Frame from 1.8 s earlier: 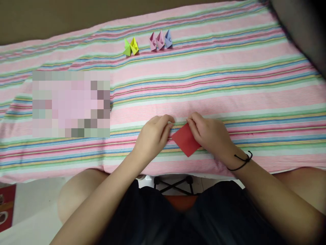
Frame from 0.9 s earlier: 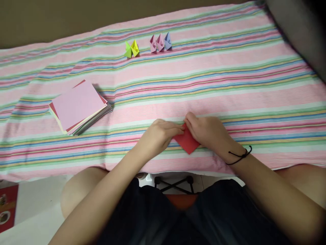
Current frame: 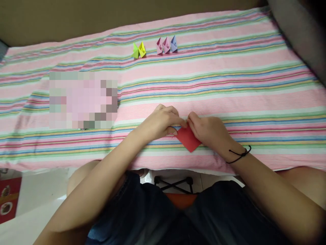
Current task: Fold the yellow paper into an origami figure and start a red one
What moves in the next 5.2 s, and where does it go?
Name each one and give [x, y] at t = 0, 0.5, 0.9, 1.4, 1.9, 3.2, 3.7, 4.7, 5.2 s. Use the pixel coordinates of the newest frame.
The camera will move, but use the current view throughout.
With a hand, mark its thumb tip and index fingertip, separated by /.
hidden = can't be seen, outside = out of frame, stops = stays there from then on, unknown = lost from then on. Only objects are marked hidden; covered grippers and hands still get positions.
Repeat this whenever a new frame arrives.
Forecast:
red origami paper: [188, 138] [188, 137] [188, 136] [188, 136] [187, 136] [188, 136] [202, 136] [188, 125] [193, 120]
left hand: [178, 130]/[186, 128] [171, 132]/[187, 129] [176, 130]/[186, 126] [174, 132]/[178, 137] [172, 134]/[177, 137] [191, 155]/[181, 133] [195, 138]/[211, 130] [179, 111]/[176, 126] [193, 125]/[187, 126]
right hand: [189, 121]/[192, 123] [189, 120]/[192, 122] [188, 120]/[192, 122] [188, 120]/[191, 120] [188, 120]/[190, 120] [188, 120]/[189, 119] [195, 115]/[194, 126] [206, 121]/[199, 133] [216, 110]/[201, 123]

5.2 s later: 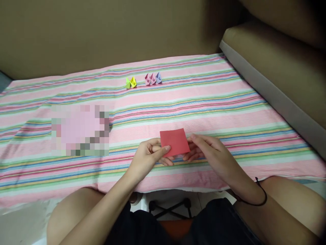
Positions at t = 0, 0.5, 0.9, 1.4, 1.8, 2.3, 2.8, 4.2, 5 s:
left hand: [174, 147]/[171, 147] [169, 142]/[170, 143] [165, 141]/[161, 129] [164, 146]/[164, 143] [166, 145]/[157, 127] [165, 143]/[167, 137] [156, 136]/[160, 136] [177, 158]/[179, 143] [179, 159]/[178, 142]
right hand: [190, 135]/[181, 145] [185, 143]/[184, 147] [185, 142]/[184, 128] [191, 146]/[191, 140] [185, 142]/[187, 148] [185, 141]/[183, 137] [183, 147]/[182, 137] [187, 152]/[177, 147] [186, 156]/[179, 151]

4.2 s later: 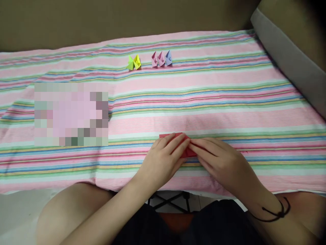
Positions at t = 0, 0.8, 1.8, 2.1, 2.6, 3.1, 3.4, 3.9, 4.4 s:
left hand: [187, 159]/[190, 141] [188, 159]/[187, 139] [186, 157]/[188, 138] [186, 157]/[188, 138] [184, 158]/[189, 145] [184, 157]/[187, 146] [185, 158]/[187, 147] [188, 150]/[189, 140] [188, 152]/[189, 140]
right hand: [199, 152]/[187, 145] [198, 156]/[188, 150] [198, 156]/[188, 149] [197, 156]/[188, 150] [196, 157]/[185, 150] [196, 158]/[187, 151] [196, 157]/[186, 152] [195, 157]/[185, 153] [209, 147]/[207, 147]

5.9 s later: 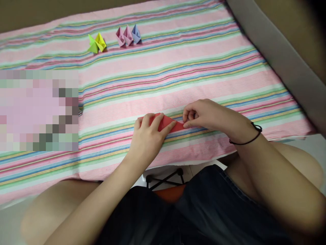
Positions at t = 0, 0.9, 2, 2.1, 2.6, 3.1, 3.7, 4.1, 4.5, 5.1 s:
red origami paper: [166, 123] [164, 124] [166, 125] [166, 125] [166, 125] [167, 125] [169, 125] [169, 125] [169, 124] [170, 138]
left hand: [165, 132]/[174, 121] [164, 132]/[175, 122] [166, 131]/[164, 124] [166, 131]/[164, 125] [167, 131]/[164, 126] [167, 131]/[164, 126] [166, 130]/[165, 127] [167, 129]/[165, 125] [168, 132]/[165, 126] [161, 133]/[166, 134]
right hand: [185, 126]/[185, 125] [182, 125]/[184, 121] [181, 124]/[164, 121] [182, 124]/[163, 120] [182, 124]/[162, 118] [183, 124]/[160, 116] [186, 122]/[171, 122] [209, 126]/[184, 127] [218, 130]/[191, 129] [185, 124]/[181, 120]

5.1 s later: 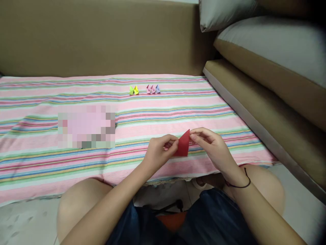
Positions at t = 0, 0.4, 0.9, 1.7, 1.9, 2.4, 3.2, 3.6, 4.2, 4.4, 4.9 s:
red origami paper: [182, 145] [180, 166] [182, 168] [189, 168] [184, 164] [188, 140] [195, 130] [201, 131] [200, 135] [195, 134] [193, 131]
left hand: [177, 142]/[179, 144] [184, 150]/[185, 154] [185, 152]/[187, 154] [185, 154]/[185, 150] [183, 151]/[181, 147] [165, 132]/[163, 135] [173, 141]/[169, 141] [173, 141]/[164, 141] [176, 143]/[176, 143] [174, 143]/[174, 142] [171, 141]/[172, 139]
right hand: [191, 136]/[189, 135] [189, 137]/[187, 140] [185, 143]/[185, 150] [185, 134]/[187, 132] [185, 134]/[180, 133] [186, 142]/[180, 137] [185, 140]/[185, 138] [186, 140]/[192, 140] [182, 139]/[189, 135] [179, 138]/[185, 135] [178, 135]/[184, 130]

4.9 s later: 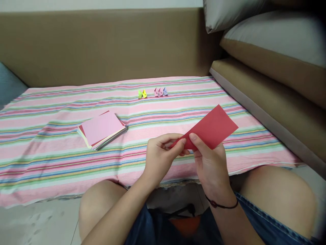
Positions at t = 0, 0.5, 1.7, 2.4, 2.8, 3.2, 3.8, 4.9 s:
red origami paper: [209, 129] [205, 136] [207, 123] stops
left hand: [187, 140]/[187, 138] [192, 132]/[199, 134] [193, 99]/[198, 102] [192, 99]/[192, 106] [202, 103]/[194, 102] [194, 102]/[195, 106] [192, 99]/[193, 100] [190, 97]/[197, 93]
right hand: [193, 134]/[199, 129] [200, 127]/[201, 135] [204, 118]/[204, 123] [203, 121]/[203, 124] [202, 121]/[203, 125] [204, 121]/[204, 125] [203, 120]/[202, 124] [204, 123]/[204, 126]

